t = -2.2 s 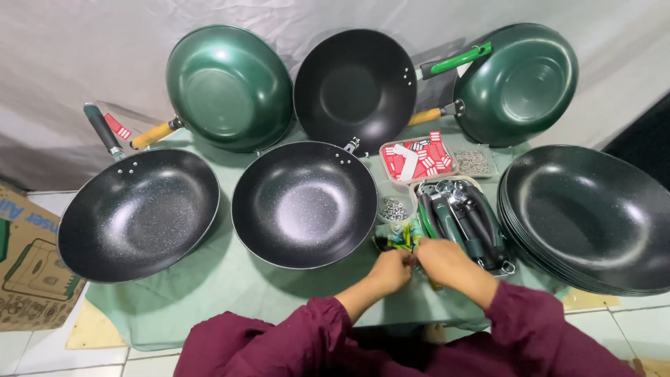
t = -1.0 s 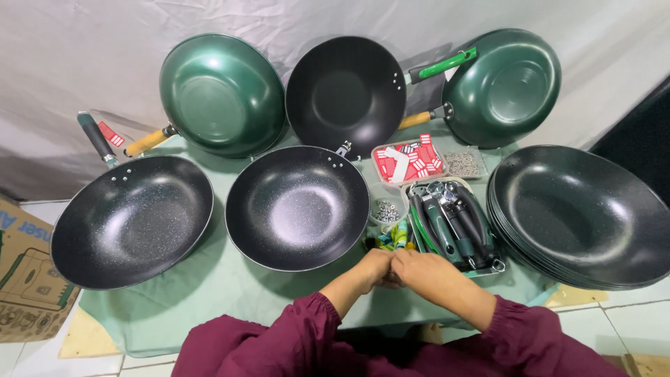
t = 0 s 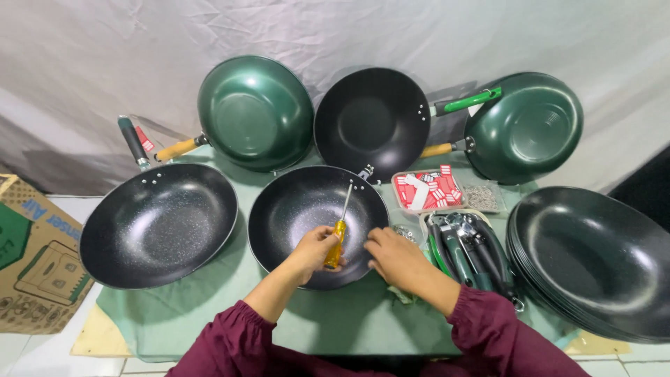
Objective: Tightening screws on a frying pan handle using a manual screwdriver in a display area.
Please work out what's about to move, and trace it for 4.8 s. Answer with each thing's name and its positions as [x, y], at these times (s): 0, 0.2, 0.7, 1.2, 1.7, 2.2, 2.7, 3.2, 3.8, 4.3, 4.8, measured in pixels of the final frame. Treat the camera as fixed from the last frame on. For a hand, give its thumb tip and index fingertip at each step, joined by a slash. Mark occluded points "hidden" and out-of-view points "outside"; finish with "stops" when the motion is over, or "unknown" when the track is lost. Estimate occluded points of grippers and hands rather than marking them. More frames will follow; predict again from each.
left hand: [341, 236]/[341, 234] [329, 240]/[330, 234] [329, 239]/[328, 229] [328, 231]/[329, 219] [327, 231]/[328, 221] [324, 234]/[328, 222] [329, 231]/[333, 220] [330, 231]/[334, 220] [328, 233]/[326, 222] [331, 228]/[327, 220] [334, 230]/[330, 217]
right hand: [371, 265]/[372, 250] [375, 275]/[373, 269] [344, 291]/[345, 293] [404, 192]/[397, 188] [383, 201]/[383, 198] [386, 212]/[384, 203] [387, 215]/[387, 205] [384, 214]/[385, 205] [388, 220]/[387, 216] stops

